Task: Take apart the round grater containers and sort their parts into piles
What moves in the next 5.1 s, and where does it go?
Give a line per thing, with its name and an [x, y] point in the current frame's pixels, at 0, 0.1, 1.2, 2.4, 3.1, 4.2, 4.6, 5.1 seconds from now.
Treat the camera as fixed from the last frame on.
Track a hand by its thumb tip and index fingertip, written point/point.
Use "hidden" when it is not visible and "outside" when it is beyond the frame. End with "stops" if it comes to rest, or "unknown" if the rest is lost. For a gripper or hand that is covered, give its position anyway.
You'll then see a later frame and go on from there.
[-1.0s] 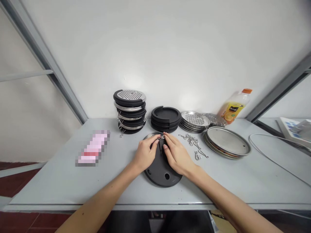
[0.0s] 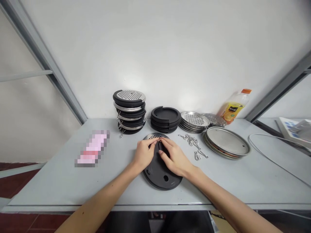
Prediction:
black round plastic lid: [163, 166] [163, 166] [166, 159] [167, 160] [165, 158] [164, 152] [162, 137] [182, 105]
small metal wire clip: [160, 139] [159, 139] [169, 134] [171, 130] [169, 131] hidden hidden hidden
left hand: [155, 142]/[160, 138] [155, 142]/[160, 138] [133, 125]/[149, 120] [152, 133]/[153, 124] [160, 141]/[159, 129] [150, 135]/[149, 125] [141, 126]/[137, 117] [167, 131]/[163, 115]
right hand: [160, 150]/[157, 140] [160, 150]/[156, 141] [171, 135]/[167, 134] [173, 135]/[169, 134] [171, 136]/[167, 133] [187, 137]/[179, 131] [177, 152]/[169, 148] [196, 112]/[191, 106]

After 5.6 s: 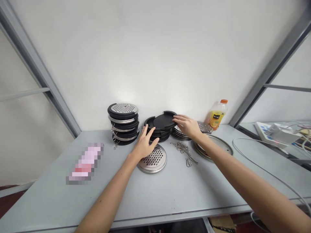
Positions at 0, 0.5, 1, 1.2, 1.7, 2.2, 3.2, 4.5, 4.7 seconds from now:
black round plastic lid: [164, 120] [158, 122] stops
right hand: [178, 123]/[172, 120] [173, 127]/[165, 121] [171, 127]/[164, 122] [168, 130]/[164, 122] [167, 124]/[168, 116] [159, 151]/[154, 148] [157, 162]/[156, 162] [161, 156]/[155, 160] [166, 146]/[158, 149]

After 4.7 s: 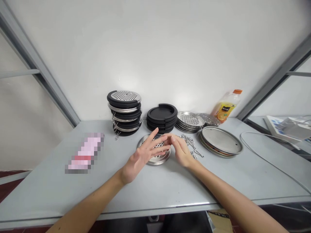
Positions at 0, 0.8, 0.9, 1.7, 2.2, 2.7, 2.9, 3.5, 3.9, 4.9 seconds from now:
shiny coarse grater disc: [154, 148] [155, 149] [155, 149] [156, 146] [156, 145] stops
left hand: [139, 145]/[160, 129] [125, 128]/[153, 125] [125, 128]/[153, 125] [122, 125]/[151, 124] [121, 124]/[149, 123] [132, 132]/[148, 127] [157, 160]/[159, 143] [157, 155]/[160, 146] [157, 157]/[160, 149] [157, 156]/[156, 142]
right hand: [172, 137]/[162, 141] [158, 168]/[153, 142] [158, 170]/[152, 143] [157, 161]/[154, 138] [157, 159]/[155, 139] [159, 153]/[157, 139] [159, 153]/[157, 139] [158, 154]/[157, 139] [157, 157]/[155, 141] [161, 154]/[158, 142]

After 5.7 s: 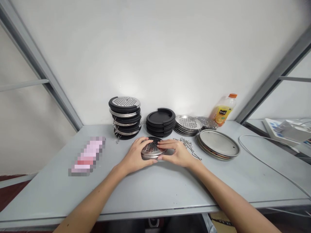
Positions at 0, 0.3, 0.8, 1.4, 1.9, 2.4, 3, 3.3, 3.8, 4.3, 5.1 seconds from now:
shiny coarse grater disc: [153, 148] [153, 147] [154, 143] [155, 141] [158, 138] [160, 128] [153, 130] [150, 131] stops
left hand: [155, 161]/[153, 141] [155, 164]/[154, 142] [152, 152]/[151, 139] [141, 142]/[146, 139] [143, 143]/[146, 136] [147, 146]/[153, 143] [146, 147]/[151, 148] stops
right hand: [158, 159]/[156, 147] [158, 159]/[156, 148] [160, 150]/[159, 143] [167, 144]/[161, 137] [174, 137]/[168, 134] [170, 135]/[169, 135] [173, 134]/[172, 127] [176, 139]/[173, 141] [174, 144]/[172, 146] [177, 142]/[173, 148] [179, 141]/[172, 145]

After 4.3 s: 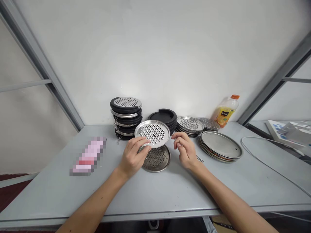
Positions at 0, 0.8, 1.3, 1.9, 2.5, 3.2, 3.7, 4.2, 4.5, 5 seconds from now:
shiny coarse grater disc: [152, 134] [152, 133] [151, 134] [150, 134] [154, 131] [198, 116] [191, 119] [189, 122] stops
left hand: [148, 147]/[152, 148] [148, 148]/[152, 148] [148, 148]/[153, 148] [146, 147]/[151, 144] [147, 148]/[153, 146] [131, 134]/[147, 129] [133, 134]/[151, 134] [131, 133]/[152, 135] [127, 131]/[149, 132] [126, 130]/[147, 132]
right hand: [179, 143]/[175, 150] [181, 142]/[174, 146] [183, 145]/[179, 151] [173, 145]/[172, 135] [171, 143]/[166, 142] [198, 124]/[195, 124] [194, 126]/[191, 126] [192, 127]/[189, 126] [185, 134]/[181, 131] [161, 178]/[153, 154]

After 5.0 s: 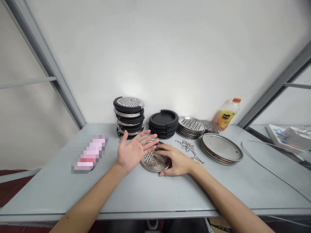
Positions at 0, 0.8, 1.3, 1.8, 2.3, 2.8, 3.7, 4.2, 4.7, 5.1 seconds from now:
dull fine grater disc: [156, 157] [157, 156] [157, 156] [158, 156] [157, 156] [157, 156] [157, 156] [158, 156] [164, 163] [164, 163]
small metal wire clip: hidden hidden hidden hidden [178, 140] [178, 139] [178, 139] [173, 135] [168, 142] [166, 145]
left hand: [129, 129]/[150, 131] [138, 132]/[148, 137] [147, 143]/[146, 138] [149, 147]/[152, 143] [151, 148]/[152, 144] [151, 149]/[152, 144] [151, 150]/[153, 145] [152, 152]/[153, 144] [160, 178]/[161, 147] [158, 179]/[159, 147]
right hand: [162, 177]/[154, 154] [162, 157]/[158, 154] [170, 143]/[167, 142] [181, 141]/[178, 141] [182, 141]/[180, 141] [182, 140]/[180, 140] [180, 141]/[180, 142] [176, 138]/[175, 138] [171, 142]/[168, 142] [170, 145]/[168, 146]

